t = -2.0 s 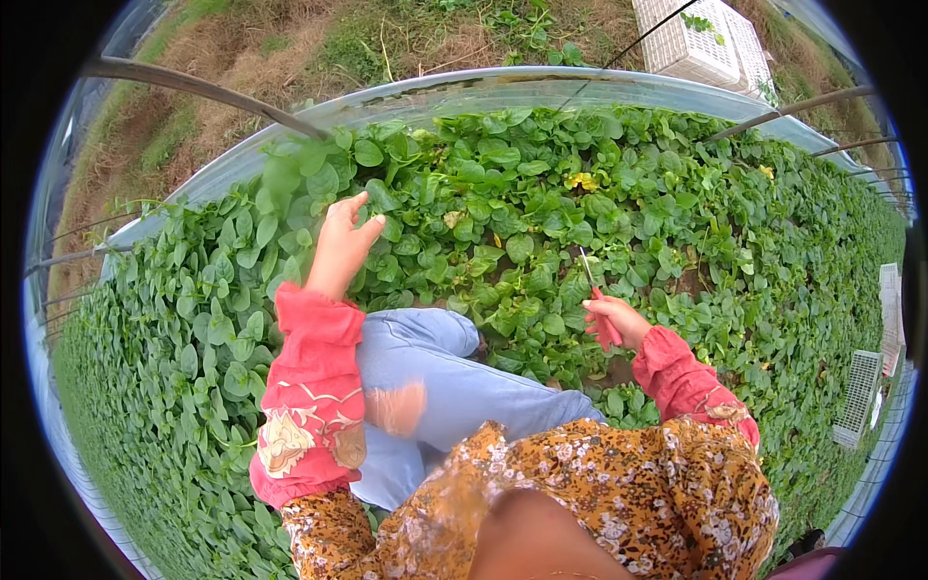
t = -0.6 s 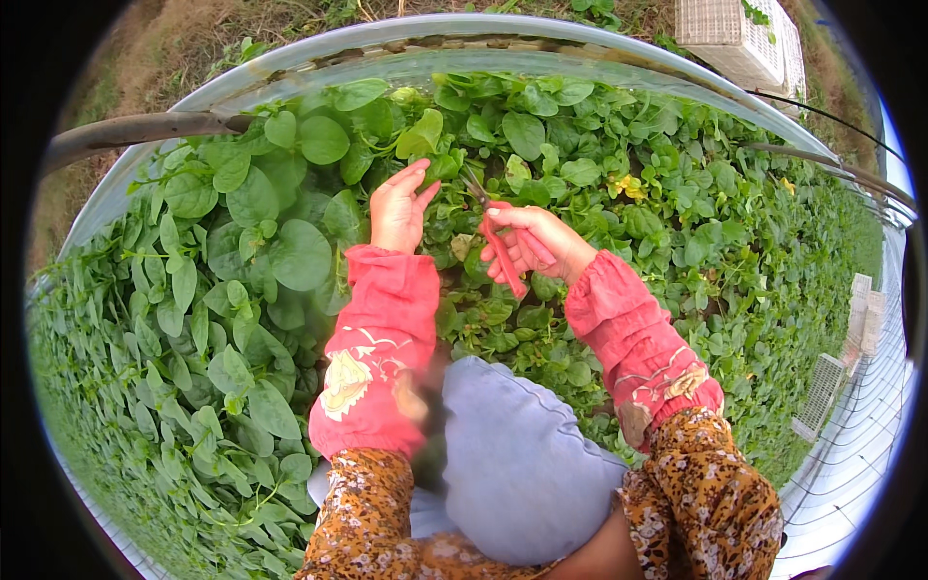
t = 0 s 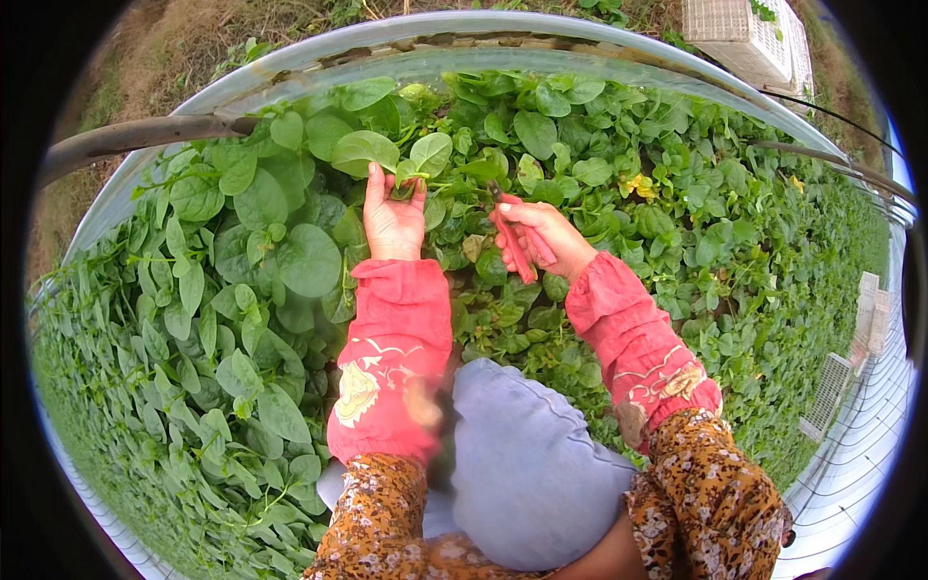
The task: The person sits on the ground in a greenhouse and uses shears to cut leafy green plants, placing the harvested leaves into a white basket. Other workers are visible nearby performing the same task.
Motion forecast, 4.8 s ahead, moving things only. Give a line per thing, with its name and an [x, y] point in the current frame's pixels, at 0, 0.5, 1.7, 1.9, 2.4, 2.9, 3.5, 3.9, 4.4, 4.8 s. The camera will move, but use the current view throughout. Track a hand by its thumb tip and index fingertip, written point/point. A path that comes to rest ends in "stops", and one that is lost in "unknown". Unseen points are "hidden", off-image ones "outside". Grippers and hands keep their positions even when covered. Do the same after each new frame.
red-handled shears: [506, 225] [508, 216] [480, 230] [482, 218] [447, 175] [475, 171] [450, 184] [536, 146] [497, 140] [475, 141]
large bunch of leafy greens: [394, 162] [420, 200] [431, 207] [435, 205] [409, 185] [357, 176] [403, 193] [420, 179] [445, 173] [442, 176]
left hand: [370, 166]/[383, 167] [406, 210]/[417, 177] [419, 201]/[422, 191] [423, 203]/[426, 190] [390, 177]/[380, 155] [357, 192]/[347, 162] [396, 192]/[385, 169] [400, 187]/[403, 163] [418, 139]/[420, 123] [414, 149]/[414, 140]
right hand: [505, 206]/[494, 220] [501, 202]/[493, 214] [484, 217]/[475, 238] [480, 203]/[469, 224] [424, 155]/[441, 179] [470, 167]/[475, 190] [431, 178]/[460, 201] [522, 151]/[535, 169] [486, 150]/[500, 166] [460, 122]/[469, 152]

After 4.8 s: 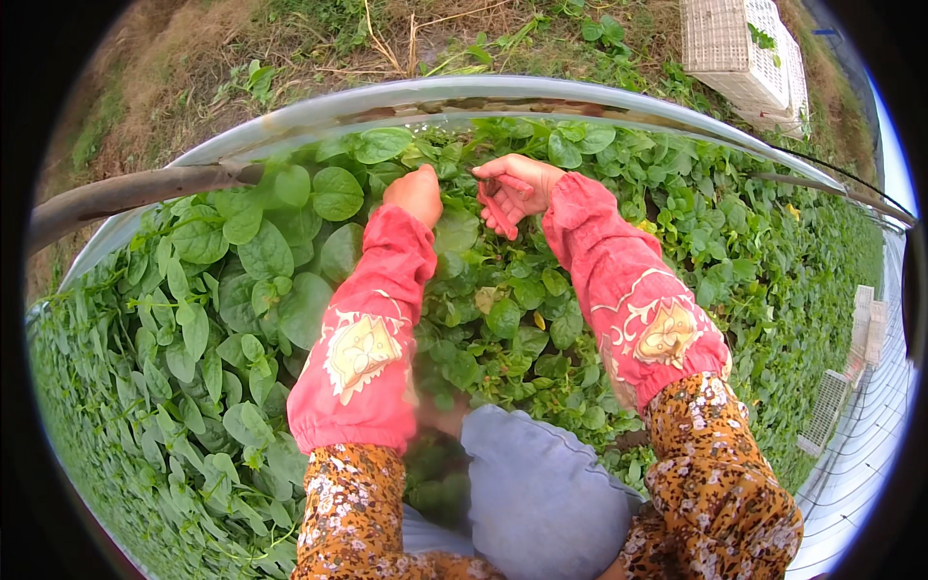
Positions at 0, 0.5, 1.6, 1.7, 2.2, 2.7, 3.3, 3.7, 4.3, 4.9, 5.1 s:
red-handled shears: [486, 188] [506, 198] [537, 188] [530, 199] [528, 192] [585, 185] [590, 185] [568, 190] [616, 201] [606, 175] [609, 175]
large bunch of leafy greens: [452, 225] [451, 223] [496, 237] [488, 239] [477, 227] [532, 228] [515, 235] [512, 234] [464, 290] [461, 316] [463, 319]
left hand: [423, 193]/[423, 184] [421, 207]/[429, 188] [473, 204]/[506, 150] [459, 196]/[473, 155] [445, 211]/[451, 194] [509, 211]/[517, 210] [501, 211]/[502, 212] [498, 225]/[504, 210] [446, 292]/[449, 270] [435, 325]/[437, 309] [440, 328]/[442, 311]
right hand: [472, 168]/[480, 200] [499, 187]/[500, 212] [542, 211]/[545, 186] [534, 220]/[540, 199] [500, 175]/[524, 198] [578, 196]/[585, 197] [574, 184]/[586, 196] [549, 187]/[566, 202] [629, 175]/[600, 192] [624, 159]/[590, 161] [621, 167]/[598, 172]

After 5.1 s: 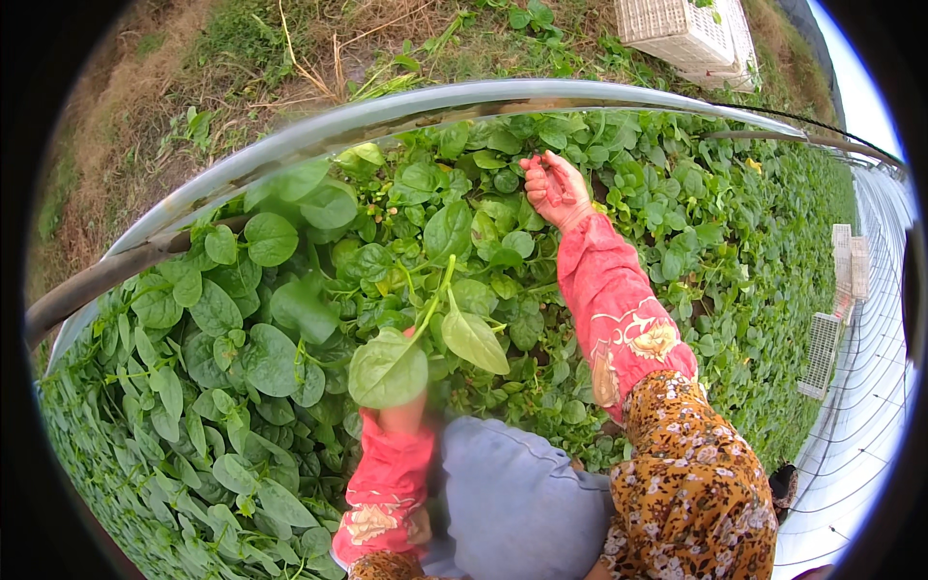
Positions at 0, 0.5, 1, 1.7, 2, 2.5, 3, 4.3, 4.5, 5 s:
red-handled shears: [539, 162] [524, 163] [550, 205] [561, 349] [489, 394] hidden hidden [336, 494] [328, 510] [354, 481]
large bunch of leafy greens: [423, 333] [416, 337] [454, 350] [288, 449] [270, 579] outside outside hidden hidden hidden
long thin vine stem: hidden hidden hidden hidden hidden [263, 554] [263, 554] outside outside [397, 565]
left hand: [395, 351]/[394, 334] [395, 353]/[395, 338] [452, 350]/[449, 332] [293, 478]/[279, 458] outside outside outside outside outside outside
right hand: [551, 152]/[527, 162] [541, 175]/[534, 158] [556, 245]/[528, 205] [569, 388]/[533, 337] [509, 429]/[459, 380] [454, 407]/[418, 392] [482, 371]/[449, 354] [363, 503]/[328, 495] [347, 519]/[331, 506] [354, 495]/[360, 481]

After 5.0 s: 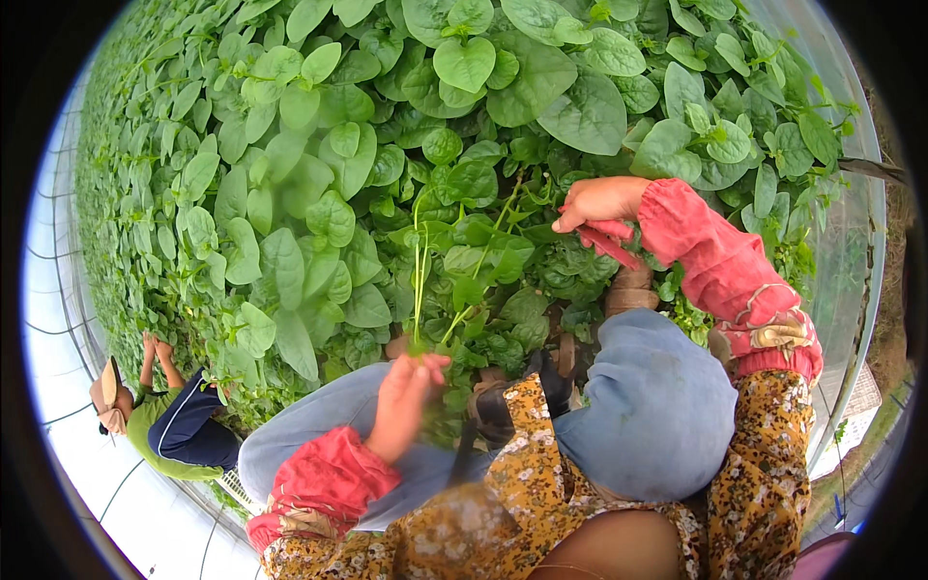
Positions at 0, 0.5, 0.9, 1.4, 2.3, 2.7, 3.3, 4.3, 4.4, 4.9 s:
red-handled shears: [587, 232] [581, 217] [425, 236] [638, 71] outside outside outside [600, 25] hidden outside
long thin vine stem: [420, 297] [345, 317] [228, 256] [525, 68] outside [364, 35] outside outside hidden hidden
small leafy cutting: [486, 264] [466, 289] [346, 330] [498, 167] [430, 59] [289, 162] [316, 339] [306, 373] [296, 397] outside
left hand: [425, 367]/[435, 369] [358, 346]/[369, 343] [226, 312]/[253, 271] [226, 287]/[343, 164] [424, 246]/[392, 133] [227, 267]/[220, 65] [322, 349]/[326, 289] [329, 318]/[338, 316] [307, 330]/[320, 323] [242, 526]/[232, 523]
right hand: [557, 229]/[584, 237] [578, 240]/[569, 230] [440, 344]/[428, 274] outside unknown

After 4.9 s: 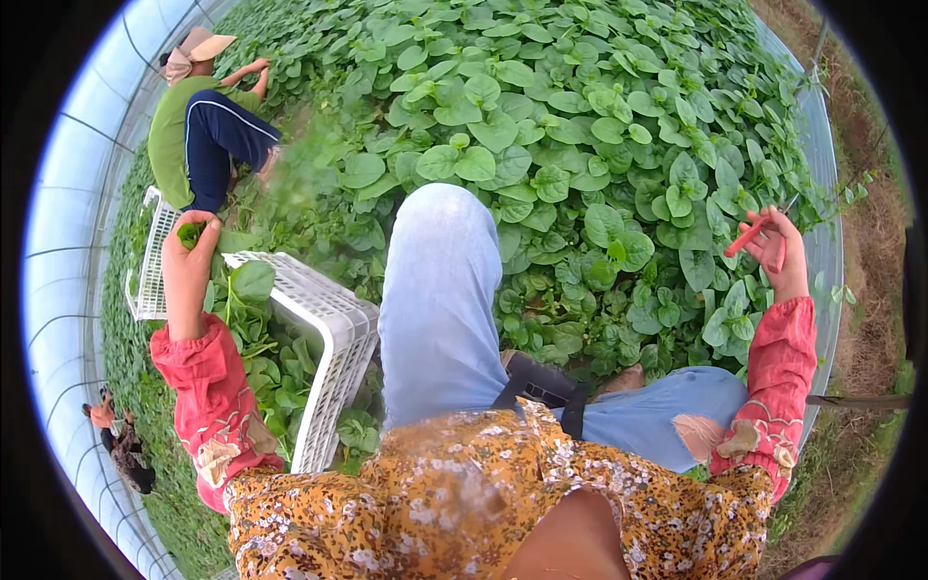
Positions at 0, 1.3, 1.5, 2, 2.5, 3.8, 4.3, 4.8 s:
red-handled shears: [761, 228] [409, 227] [397, 206] [392, 216] [411, 239] [404, 237] [378, 230] [404, 232]
bunch of leafy green shoots: hidden [339, 212] [335, 213] [328, 222] [356, 236] [356, 240] [341, 233] [350, 225]
left hand: [222, 226]/[213, 214] [324, 226]/[332, 225] [319, 228]/[325, 225] [298, 231]/[310, 224] [367, 234]/[352, 224] [352, 234]/[348, 226] [327, 219]/[325, 206] [331, 207]/[325, 201]
right hand: [774, 210]/[763, 215] [397, 225]/[400, 229] [388, 193]/[388, 209] [380, 209]/[386, 222] [389, 238]/[401, 243] [379, 236]/[392, 240] [366, 237]/[376, 231] [382, 222]/[384, 221]

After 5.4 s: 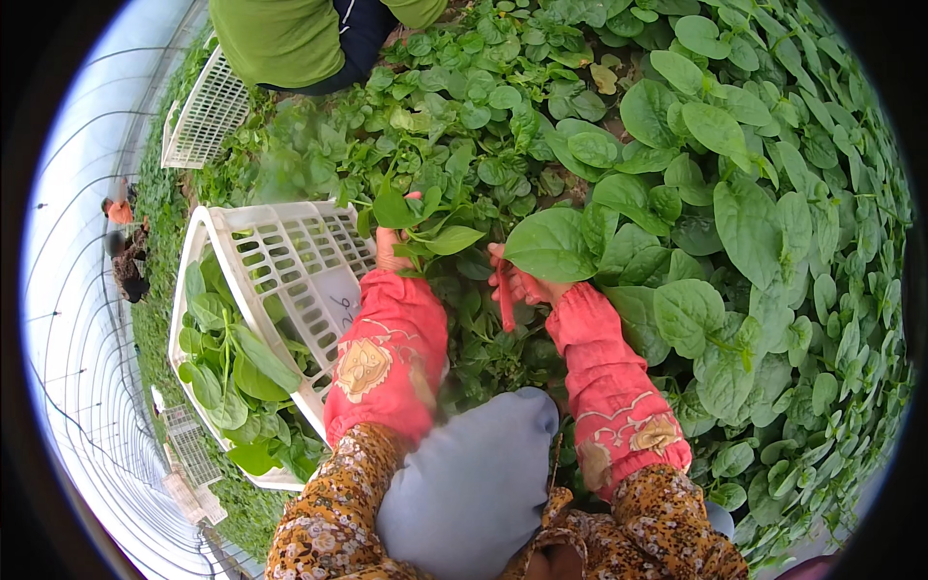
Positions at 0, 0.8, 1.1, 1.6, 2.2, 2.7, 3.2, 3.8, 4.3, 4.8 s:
red-handled shears: [502, 275] [524, 282] [636, 276] [759, 546] [756, 509] [749, 520] [757, 510] [766, 485] [757, 498] [767, 542]
bunch of leafy green shoots: [418, 225] [427, 203] [486, 206] outside [304, 460] stops
broad-leaved green sprig: hidden hidden hidden [746, 503] [761, 409] [765, 429] [778, 422] [790, 395] [770, 402] [808, 462]
left hand: [399, 197]/[417, 192] [384, 182]/[401, 184] [440, 148]/[473, 164] outside/[640, 515] [336, 442]/[275, 388] [238, 390]/[213, 374] [238, 454]/[212, 427] [371, 337]/[333, 294] [374, 345]/[334, 296] [309, 425]/[276, 387]
right hand: [495, 248]/[499, 260] [501, 257]/[509, 250] [603, 300]/[631, 259] [690, 544]/[739, 518] [746, 509]/[773, 483] [743, 518]/[764, 501] [753, 511]/[773, 492] [765, 476]/[777, 461] [752, 499]/[776, 472] [754, 542]/[789, 517]

